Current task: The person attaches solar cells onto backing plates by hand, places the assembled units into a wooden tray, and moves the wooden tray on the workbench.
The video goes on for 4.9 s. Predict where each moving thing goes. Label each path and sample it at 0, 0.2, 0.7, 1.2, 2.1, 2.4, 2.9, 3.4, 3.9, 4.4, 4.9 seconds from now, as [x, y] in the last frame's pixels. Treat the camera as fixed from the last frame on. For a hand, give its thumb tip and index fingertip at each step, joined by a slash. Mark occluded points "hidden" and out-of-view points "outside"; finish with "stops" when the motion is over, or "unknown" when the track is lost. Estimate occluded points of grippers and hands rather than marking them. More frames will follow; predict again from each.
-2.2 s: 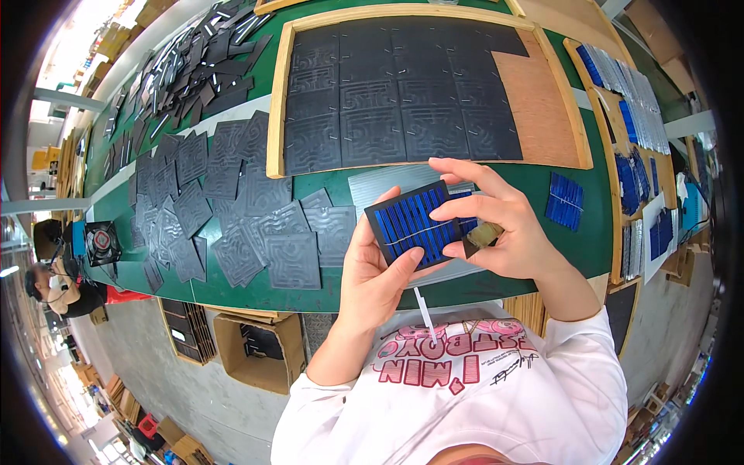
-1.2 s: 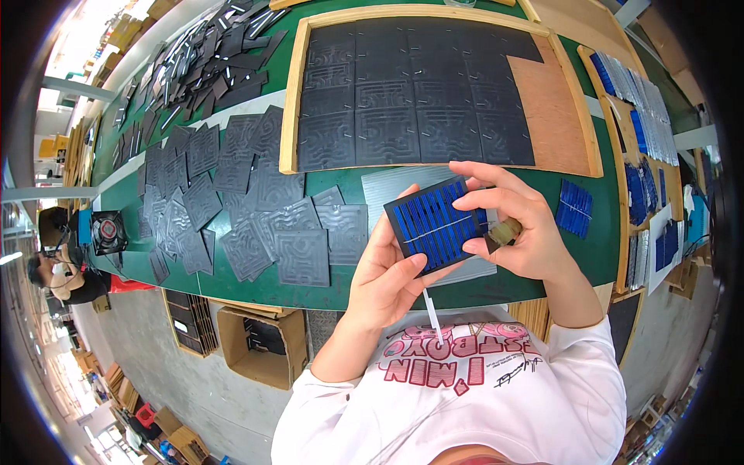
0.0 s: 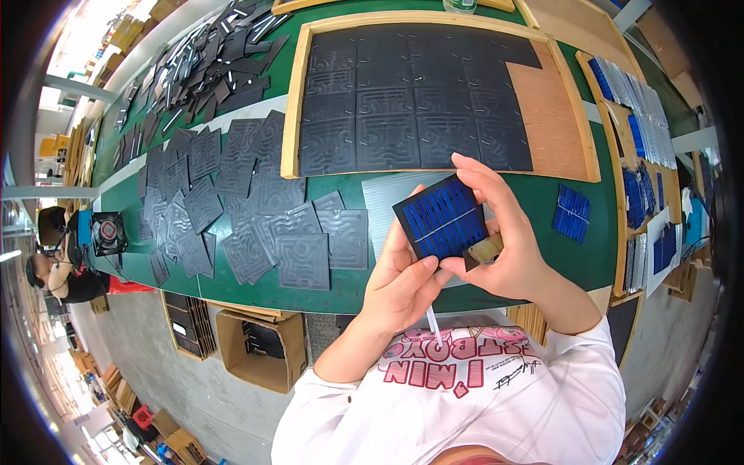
black plate with blue solar cells: [442, 222] [442, 221] [444, 222] [442, 222] [443, 214] [443, 215] [439, 213] [457, 229] [456, 209] [449, 218] [448, 224]
tape-wrapped blade tool: [484, 251] [484, 250] [488, 248] [487, 250] [486, 251] [486, 250] [495, 241] [493, 224] [530, 202] [525, 213] [521, 214]
left hand: [437, 264]/[416, 191] [439, 262]/[416, 190] [432, 254]/[421, 191] [419, 238]/[416, 189] [418, 229]/[414, 184] [437, 243]/[413, 184] [429, 245]/[411, 182] [431, 244]/[429, 194] [415, 237]/[391, 193] [412, 228]/[410, 225] [412, 233]/[415, 237]
right hand: [451, 262]/[457, 178] [452, 261]/[460, 177] [451, 262]/[459, 179] [448, 262]/[458, 181] [446, 256]/[458, 181] [448, 255]/[459, 180] [453, 252]/[468, 169] [458, 239]/[465, 167] [489, 208]/[493, 166] [485, 214]/[495, 168] [485, 219]/[489, 170]

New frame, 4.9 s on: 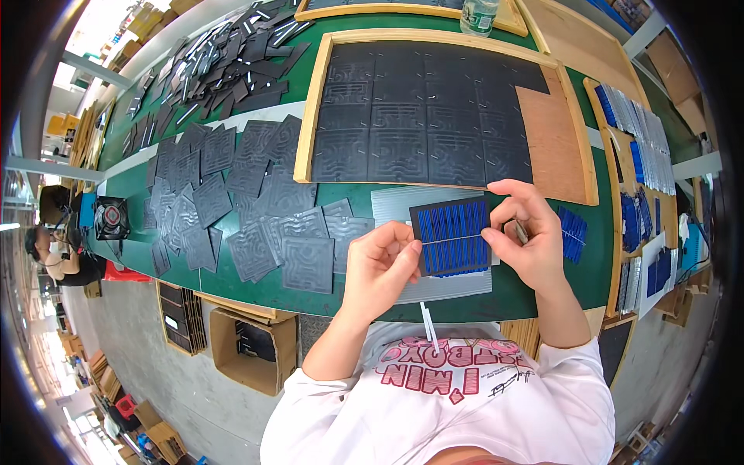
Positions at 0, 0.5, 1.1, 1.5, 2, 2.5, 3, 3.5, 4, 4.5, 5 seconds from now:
black plate with blue solar cells: [451, 236] [454, 235] [454, 221] [454, 225] [451, 234] [540, 109] [536, 94] stops
black square backing plate: [307, 264] [307, 264] [307, 264] [307, 264] [307, 264] [307, 264] [307, 264] [312, 263] [416, 262] [442, 292] [450, 275]
tape-wrapped blade tool: [520, 231] [519, 227] [497, 239] [493, 250] [533, 218] [543, 203] [551, 190] [559, 177] [485, 253] [492, 266] [475, 238]
left hand: [416, 244]/[419, 248] [419, 245]/[425, 248] [430, 239]/[427, 246] [428, 241]/[423, 253] [422, 250]/[419, 257] [415, 260]/[438, 240] [414, 294]/[427, 273] [337, 275]/[278, 238] [431, 300]/[371, 230] [429, 300]/[441, 231] [410, 256]/[469, 252]
right hand: [486, 235]/[492, 188] [486, 230]/[490, 185] [454, 257]/[486, 167] [455, 257]/[482, 173] [501, 243]/[492, 166] [535, 146]/[538, 85] [539, 116]/[531, 64] [531, 176]/[527, 151] [441, 278]/[446, 256] [504, 287]/[471, 249] [458, 255]/[473, 231]

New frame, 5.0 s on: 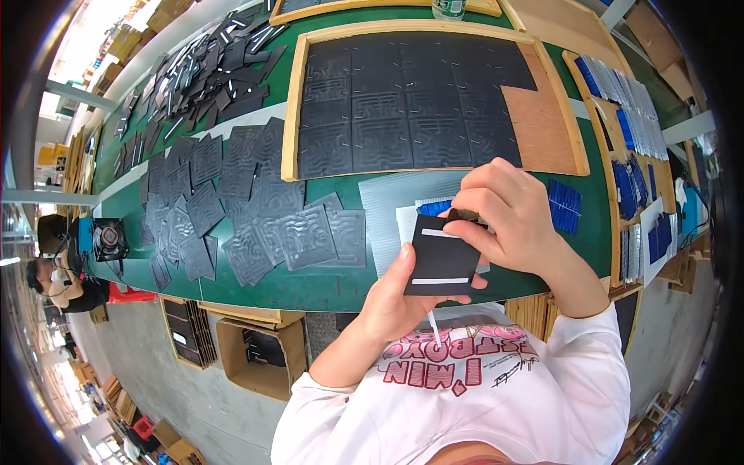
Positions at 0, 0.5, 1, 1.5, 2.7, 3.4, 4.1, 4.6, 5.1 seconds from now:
black square backing plate: [443, 256] [418, 239] [361, 242] [361, 236] [430, 238] stops
blue solar cell string: [439, 213] [439, 213] [449, 230] [448, 230] [440, 237] stops
tape-wrapped blade tool: [465, 216] [477, 232] [486, 244] [482, 246] [482, 254] stops
left hand: [400, 241]/[461, 232] [370, 223]/[416, 196] [366, 297]/[335, 194] [382, 279]/[331, 194] [437, 280]/[403, 190] [438, 281]/[407, 191] [443, 291]/[415, 195] [444, 289]/[414, 194] [448, 282]/[412, 193]
right hand: [450, 235]/[461, 209] [441, 323]/[445, 307] [462, 259]/[454, 208] [463, 258]/[450, 210] [455, 273]/[444, 216] [458, 269]/[444, 216] [448, 278]/[441, 217] stops

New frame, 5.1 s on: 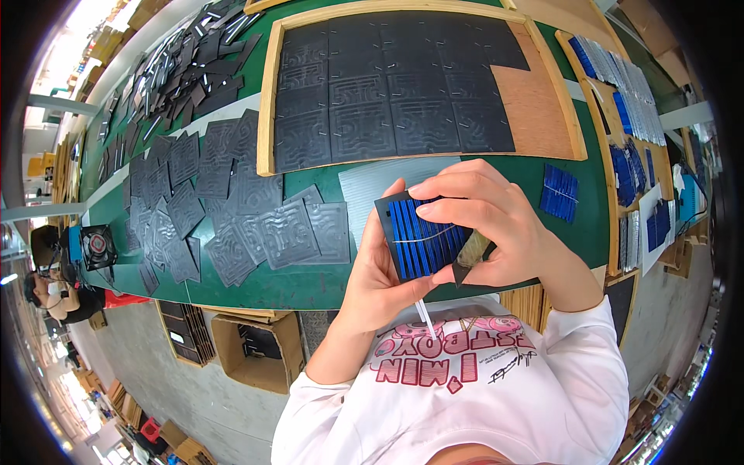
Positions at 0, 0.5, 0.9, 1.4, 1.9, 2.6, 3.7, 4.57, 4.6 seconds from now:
black square backing plate: [418, 234] [419, 233] [425, 232] [419, 219] [416, 219] [415, 219] [427, 206] [530, 105] [526, 95]
blue solar cell string: [425, 236] [423, 235] [429, 233] [422, 219] [417, 219] [416, 219] [427, 206] hidden hidden
tape-wrapped blade tool: [471, 252] [472, 248] [475, 246] [487, 227] [479, 225] [479, 220] [505, 186] [549, 129] [546, 117]
left hand: [438, 278]/[396, 183] [434, 280]/[395, 182] [418, 253]/[398, 185] [415, 244]/[389, 181] [411, 242]/[387, 183] [413, 242]/[387, 184] [398, 241]/[369, 198] [316, 273]/[287, 212] [310, 276]/[281, 216]
right hand: [439, 271]/[427, 214] [448, 259]/[428, 209] [454, 256]/[424, 206] [447, 250]/[439, 200] [441, 245]/[430, 210] [443, 241]/[431, 200] [463, 204]/[460, 162] [529, 146]/[523, 67] [530, 135]/[522, 60]

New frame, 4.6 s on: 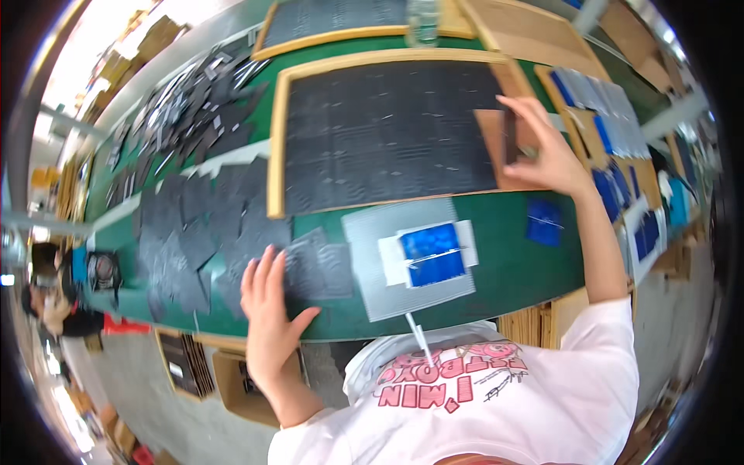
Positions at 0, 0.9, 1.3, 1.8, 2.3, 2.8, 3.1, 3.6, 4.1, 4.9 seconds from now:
black square backing plate: [509, 136] [502, 121] stops
black square backing plate: [303, 270] [405, 301] [413, 277] [413, 279] [361, 250] [345, 260] [341, 258] [387, 260] [421, 263] [420, 267]
tape-wrapped blade tool: [528, 155] [473, 272] [455, 249] [465, 260] [474, 269] [464, 272] [463, 272] [482, 276] [471, 279] [468, 285]
left hand: [317, 309]/[291, 253] [404, 296]/[389, 282] [376, 264]/[430, 242] [368, 263]/[426, 247] [373, 281]/[335, 222] [359, 301]/[325, 221] [365, 298]/[314, 222] [405, 299]/[365, 221] [430, 305]/[399, 219] [431, 313]/[402, 223]
right hand: [515, 173]/[504, 104] [448, 282]/[437, 248] [432, 266]/[446, 233] [422, 326]/[427, 309] [441, 285]/[442, 244] [443, 289]/[433, 238] [443, 290]/[433, 240] [447, 301]/[443, 239] [438, 301]/[433, 243] [446, 288]/[427, 243]

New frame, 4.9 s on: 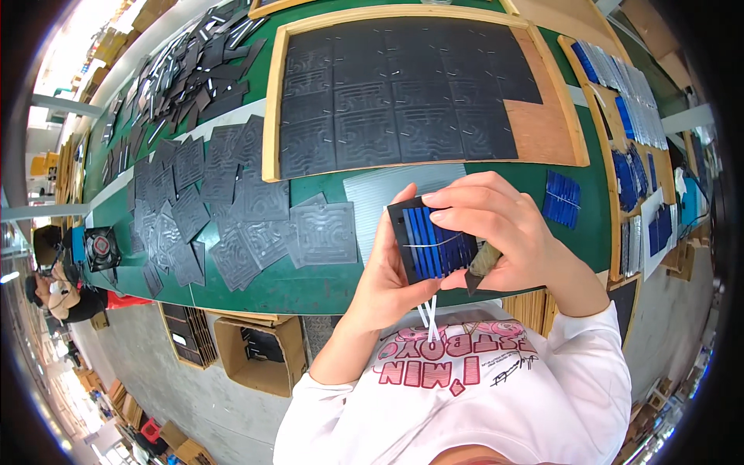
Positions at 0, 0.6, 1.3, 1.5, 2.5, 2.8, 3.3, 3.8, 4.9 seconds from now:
black square backing plate: [428, 238] [431, 240] [437, 236] [437, 236] [435, 226] [435, 225] [429, 225] [426, 222] [437, 217]
blue solar cell string: [439, 242] [443, 242] [438, 240] [438, 239] [438, 227] [439, 224] [434, 224] [428, 222] [441, 218]
tape-wrapped blade tool: [482, 264] [484, 264] [481, 261] [481, 260] [498, 223] [498, 221] [498, 226] [494, 225] [516, 196]
left hand: [438, 290]/[410, 189] [444, 292]/[412, 188] [426, 258]/[412, 190] [424, 257]/[411, 191] [433, 252]/[404, 187] [434, 252]/[405, 186] [416, 246]/[398, 187] [406, 239]/[395, 187] [409, 244]/[397, 236]
right hand: [457, 264]/[440, 214] [450, 270]/[443, 217] [450, 268]/[435, 213] [451, 268]/[437, 210] [458, 233]/[457, 171] [459, 226]/[462, 170] [462, 239]/[460, 210] [460, 241]/[455, 209] [475, 214]/[474, 171]

